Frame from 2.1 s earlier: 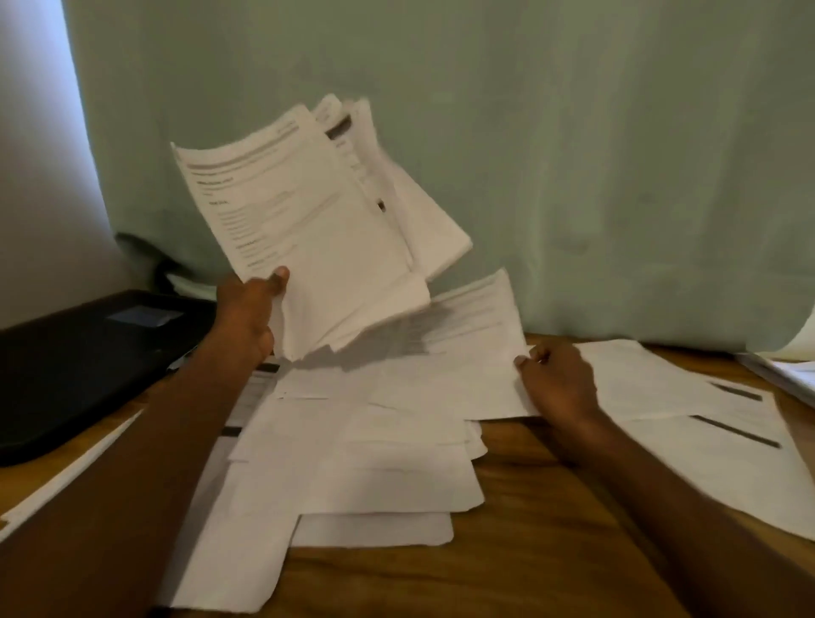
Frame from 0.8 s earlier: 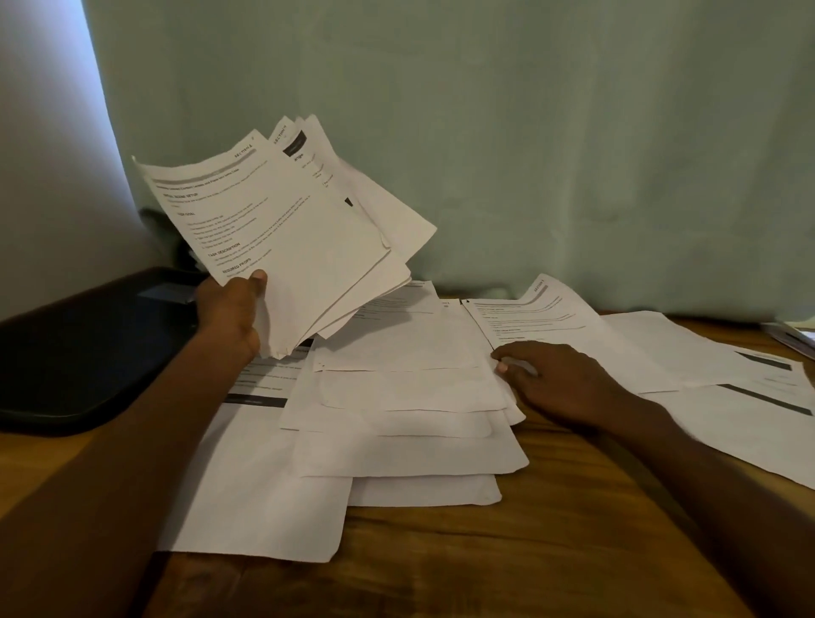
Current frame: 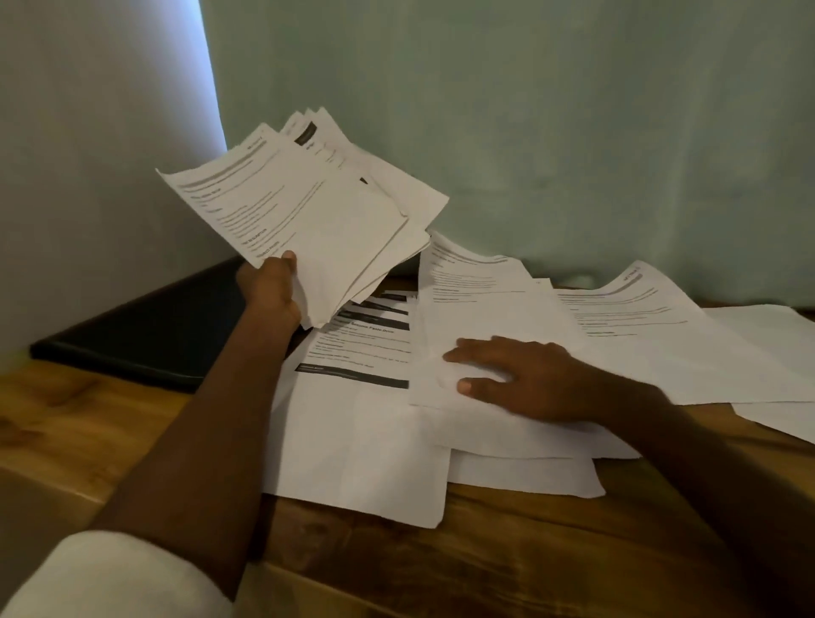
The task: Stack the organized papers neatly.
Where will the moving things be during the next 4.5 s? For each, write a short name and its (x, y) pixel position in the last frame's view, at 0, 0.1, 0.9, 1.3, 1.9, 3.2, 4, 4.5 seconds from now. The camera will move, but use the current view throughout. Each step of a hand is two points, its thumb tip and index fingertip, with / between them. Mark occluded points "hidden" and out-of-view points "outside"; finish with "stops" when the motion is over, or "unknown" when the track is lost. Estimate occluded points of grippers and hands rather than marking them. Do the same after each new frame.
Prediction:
stack of printed papers: (309, 217) (310, 217) (323, 219) (325, 221) (366, 222) (377, 228) (386, 227) (388, 229)
bunch of printed text sheets: (497, 338) (514, 340) (573, 326) (598, 323) (605, 329) (679, 353) (719, 323) (719, 323)
sheet with black bars: hidden hidden (441, 368) (480, 376) (495, 373) (563, 319) (589, 342) (589, 342)
sheet with black bars: hidden hidden (468, 436) (468, 436) (468, 436) (468, 436) (491, 368) (481, 369)
sheet with black bars: (357, 414) (357, 414) (357, 414) (357, 414) (357, 414) (357, 414) (357, 414) (388, 405)
left hand: (296, 261)/(285, 250) (297, 261)/(287, 248) (307, 263)/(299, 252) (309, 263)/(299, 255) (337, 267)/(330, 254) (355, 269)/(346, 258) (359, 269)/(351, 257) (360, 271)/(353, 259)
right hand: (459, 383)/(442, 353) (481, 384)/(462, 355) (458, 367)/(457, 345) (471, 379)/(497, 370) (468, 376)/(480, 331) (574, 316)/(562, 286) (483, 328)/(503, 318) (486, 328)/(494, 316)

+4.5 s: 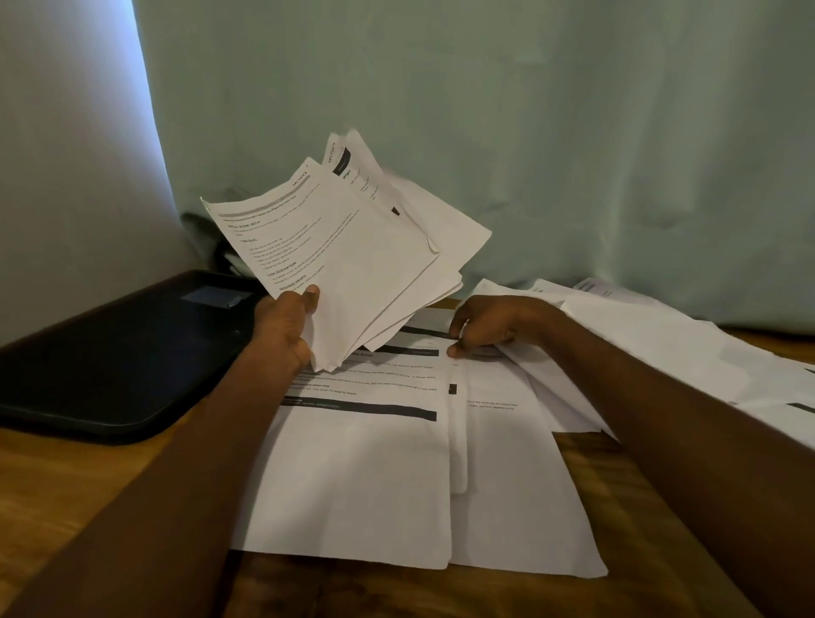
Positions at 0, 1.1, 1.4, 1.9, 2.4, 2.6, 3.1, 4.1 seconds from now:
stack of printed papers: (348, 251) (330, 232) (361, 225) (384, 226) (401, 233) (401, 242) (446, 289) (461, 239)
sheet with black bars: (457, 408) (524, 276) (564, 211) (631, 140) (658, 115) (654, 157) (621, 276) hidden
sheet with black bars: (354, 446) (416, 376) (410, 387) (412, 492) stops
left hand: (318, 295)/(311, 282) (314, 272)/(308, 261) (332, 262)/(318, 235) (354, 261)/(335, 231) (363, 265)/(346, 237) (371, 266)/(355, 246) (392, 288)/(380, 268) (426, 277)/(408, 246)
right hand: (450, 352)/(457, 338) (535, 197)/(535, 192) (589, 145)/(588, 139) (677, 9)/(667, 12) outside (625, 65)/(622, 61) (527, 220)/(504, 235) (514, 280)/(525, 261)

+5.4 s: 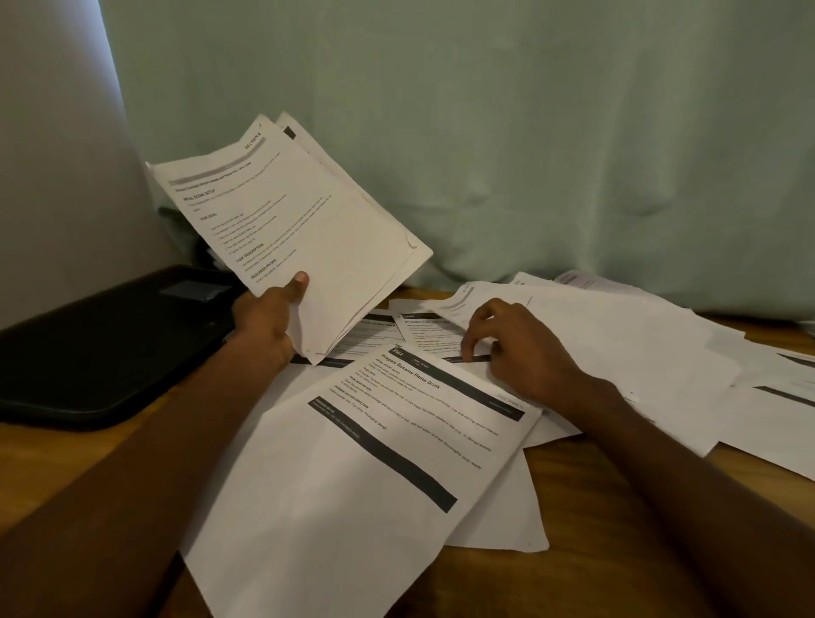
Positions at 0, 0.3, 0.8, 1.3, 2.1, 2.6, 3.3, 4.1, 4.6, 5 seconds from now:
stack of printed papers: (293, 232) (297, 235) (313, 241) (320, 243) (295, 227) (293, 232) (305, 237) (304, 237) (298, 239) (295, 231)
bunch of printed text sheets: (605, 354) (584, 333) (589, 337) (598, 324) (594, 343) stops
sheet with black bars: (471, 350) (471, 350) (471, 350) (471, 350) (471, 350) (459, 370) (485, 372) (505, 374) stops
sheet with black bars: (363, 338) (363, 338) (363, 338) (363, 338) (363, 338) (363, 338) (363, 338) (363, 338) (380, 327) (375, 330)
left hand: (309, 277)/(288, 269) (311, 277)/(293, 270) (325, 281)/(306, 272) (333, 281)/(316, 277) (312, 271)/(297, 264) (311, 274)/(298, 268) (320, 281)/(310, 272) (321, 280)/(309, 276) (311, 281)/(297, 277) (310, 273)/(296, 268)
right hand: (488, 356)/(462, 348) (493, 346)/(503, 314) (505, 337)/(517, 336) (580, 301)/(584, 323) (459, 359)/(435, 359) (403, 339)/(411, 324) (440, 324)/(448, 320) (473, 349)/(449, 308) (383, 347)/(421, 311) (401, 325)/(418, 303)

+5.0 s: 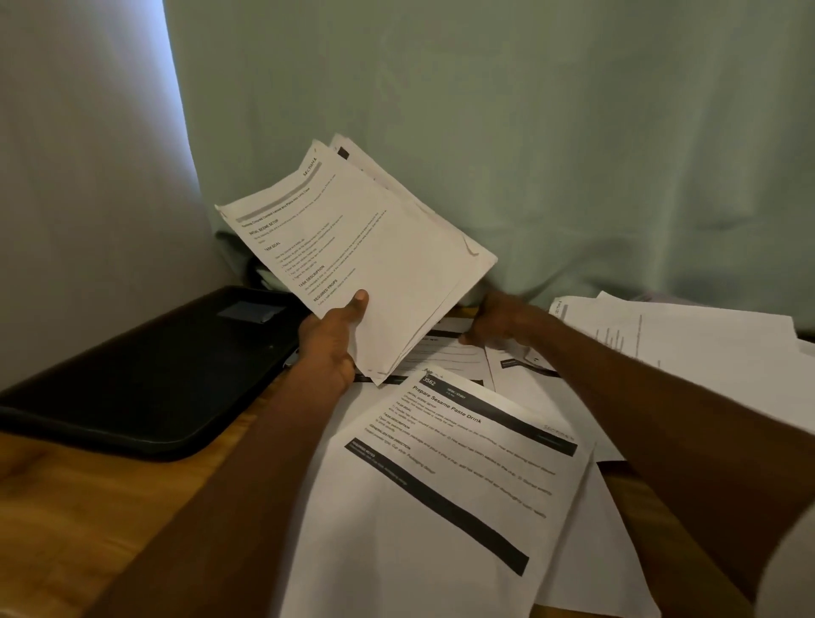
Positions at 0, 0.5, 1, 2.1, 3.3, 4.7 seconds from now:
stack of printed papers: (354, 255) (354, 250) (369, 197) (612, 324) (590, 316) (611, 342)
sheet with black bars: (439, 357) (438, 345) (561, 131) (799, 359) outside hidden
left hand: (369, 297)/(353, 292) (369, 292)/(353, 285) (387, 259)/(365, 226) (575, 353)/(561, 320) (526, 321)/(511, 303) (559, 343)/(540, 315)
right hand: (456, 347)/(470, 323) (486, 284)/(487, 290) (695, 33)/(695, 36) (704, 331)/(705, 307) (716, 307)/(698, 308) (693, 324)/(687, 312)

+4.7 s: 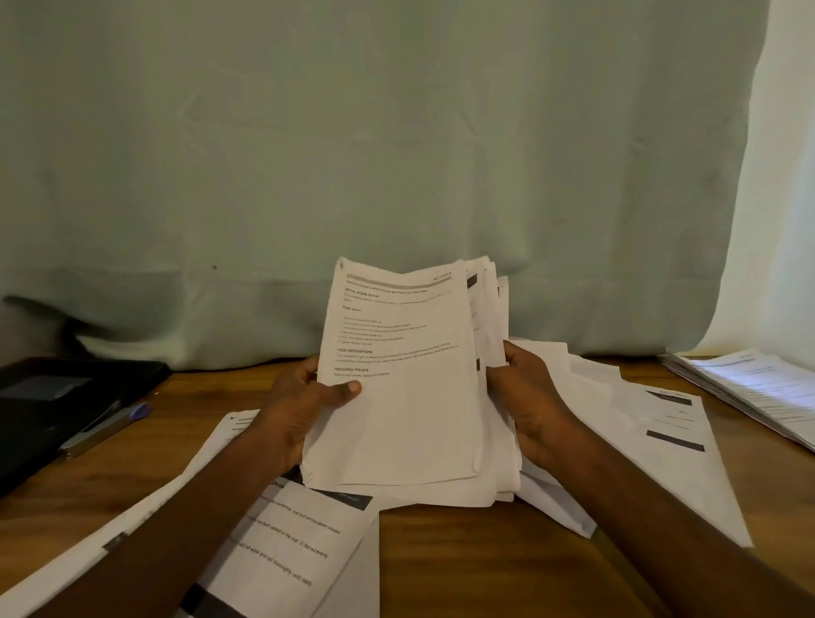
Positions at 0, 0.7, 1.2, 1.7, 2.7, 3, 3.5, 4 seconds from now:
stack of printed papers: (407, 380) (393, 357) (395, 356) (384, 352) (390, 361) (381, 358) (374, 348) (401, 354)
left hand: (362, 386)/(353, 360) (324, 367)/(317, 352) (335, 360)/(331, 343) (324, 355)/(315, 343) (341, 367)/(334, 345) (330, 365)/(322, 350) (320, 362)/(310, 345) (355, 367)/(347, 336)
right hand: (464, 357)/(463, 347) (490, 344)/(495, 329) (467, 361)/(472, 342) (477, 345)/(475, 336) (480, 338)/(472, 339) (485, 338)/(481, 330) (497, 330)/(496, 321) (491, 321)/(481, 304)

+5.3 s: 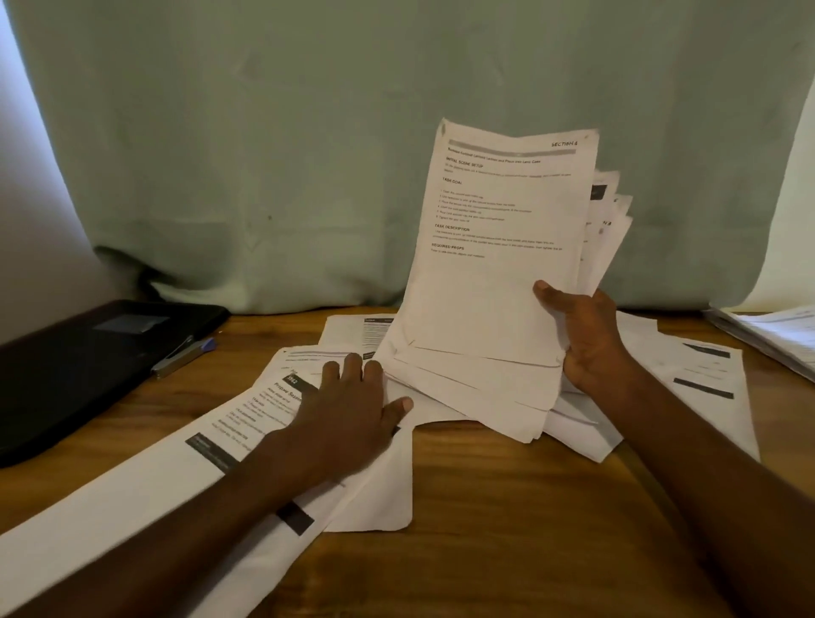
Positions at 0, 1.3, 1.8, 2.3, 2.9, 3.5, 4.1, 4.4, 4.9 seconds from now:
stack of printed papers: (499, 274) (467, 238) (463, 278) (460, 267) (327, 256) (342, 257) (357, 249) (337, 248) (324, 247)
bunch of printed text sheets: (579, 401) (579, 401) (579, 401) (579, 401) (509, 355) (504, 359) (499, 367) (487, 380) (473, 395)
sheet with black bars: (223, 497) (369, 244) (355, 240) (365, 220) hidden hidden hidden hidden hidden
left hand: (407, 403)/(375, 374) (401, 283)/(394, 260) (410, 281)/(401, 254) (415, 310)/(411, 289) (340, 299)/(338, 294) (344, 299)/(344, 296) (353, 298)/(353, 288) (338, 292)/(347, 297) (332, 291)/(339, 294)
right hand: (535, 288)/(548, 270) (500, 293)/(505, 265) (505, 282)/(508, 254) (507, 273)/(503, 261) (486, 360)/(511, 352) (506, 353)/(534, 351) (519, 355)/(551, 344) (563, 333)/(564, 337) (502, 373)/(526, 367)

